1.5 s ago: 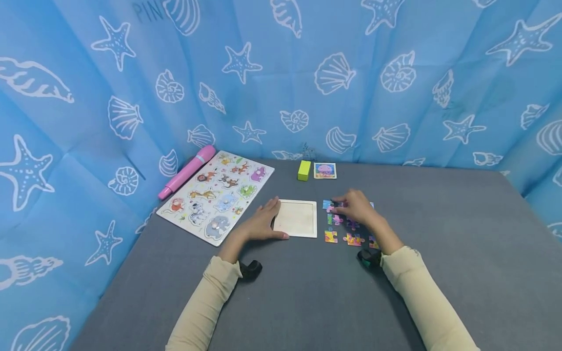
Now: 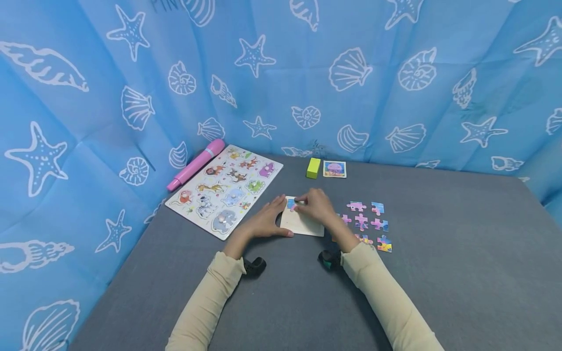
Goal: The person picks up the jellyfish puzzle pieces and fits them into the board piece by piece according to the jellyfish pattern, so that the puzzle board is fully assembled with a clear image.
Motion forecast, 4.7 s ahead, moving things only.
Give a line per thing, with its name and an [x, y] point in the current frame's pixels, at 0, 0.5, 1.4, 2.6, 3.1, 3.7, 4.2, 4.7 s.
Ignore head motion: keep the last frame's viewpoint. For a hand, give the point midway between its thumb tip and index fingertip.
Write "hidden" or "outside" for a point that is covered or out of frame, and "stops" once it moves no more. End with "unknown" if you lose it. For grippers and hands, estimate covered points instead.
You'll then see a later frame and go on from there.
pink jellyfish head puzzle piece: [357, 206] [357, 206] [357, 206] [318, 199] [304, 203] stops
right hand: [300, 205] [325, 197] [367, 206] [328, 199] [313, 203] [309, 202] [307, 203] [313, 200]

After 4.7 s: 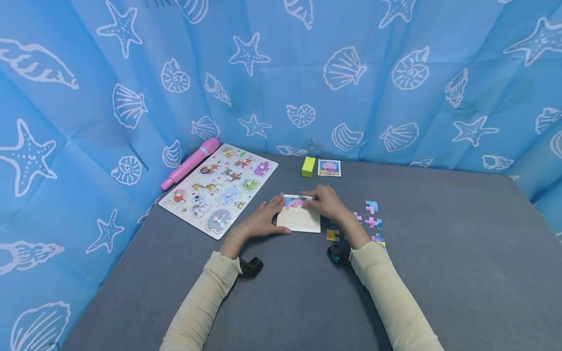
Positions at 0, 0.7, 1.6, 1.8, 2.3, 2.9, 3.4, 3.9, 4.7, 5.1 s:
blue and pink corner puzzle piece: [371, 206] hidden [372, 206] [371, 207] [359, 198] [320, 196] [313, 203] stops
right hand: [308, 199] [363, 196] [382, 206] [381, 207] [369, 200] [329, 196] [319, 203] [315, 204] [323, 203] [340, 211]

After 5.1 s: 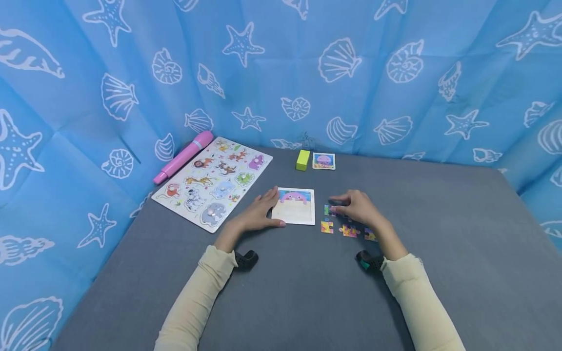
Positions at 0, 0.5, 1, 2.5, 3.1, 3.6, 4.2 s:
green and pink edge puzzle piece: [329, 210] [331, 210] [331, 210] [284, 204] stops
right hand: [335, 204] [339, 210] [339, 210] [290, 204] [285, 201] [304, 194] [353, 198]

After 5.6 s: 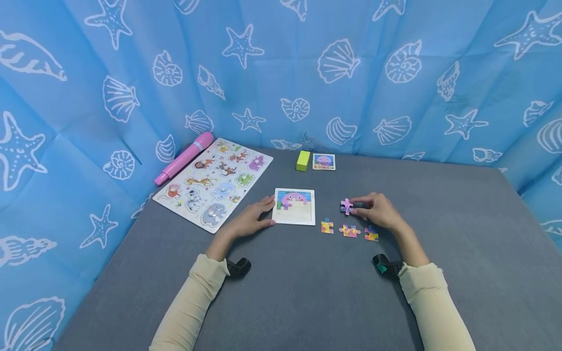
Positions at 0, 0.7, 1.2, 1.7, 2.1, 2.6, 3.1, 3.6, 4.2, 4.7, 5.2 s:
pink and purple center puzzle piece: [347, 206] [309, 200] [294, 205] stops
pink and blue edge puzzle piece: [367, 214] [367, 214] [367, 214] [367, 214] [367, 214] [367, 214] [367, 214] [367, 214] [367, 213] [351, 206] [315, 202]
right hand: [356, 207] [318, 198] [303, 204] [298, 203] [297, 204] [316, 202] [366, 206] [378, 215] [378, 214] [363, 208] [326, 204]

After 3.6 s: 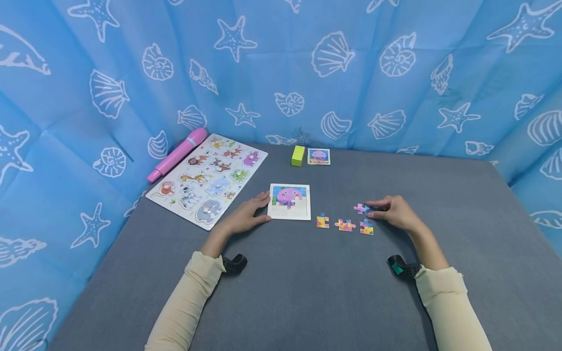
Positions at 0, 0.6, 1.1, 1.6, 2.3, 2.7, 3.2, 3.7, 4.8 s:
pink and blue edge puzzle piece: [363, 209] [362, 208] [347, 201] [310, 198] [300, 201] stops
right hand: [373, 209] [373, 209] [358, 203] [321, 199] [305, 200] [303, 200] [308, 201] [326, 212] [328, 219]

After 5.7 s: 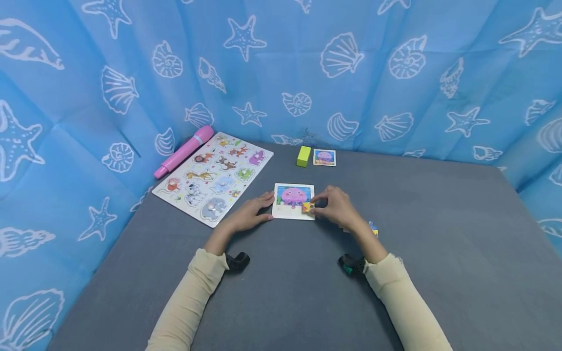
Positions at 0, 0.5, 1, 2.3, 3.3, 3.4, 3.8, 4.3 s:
yellow corner puzzle piece: [308, 208] [283, 209] stops
right hand: [315, 208] [289, 210] [286, 206] [302, 204] [357, 222] stops

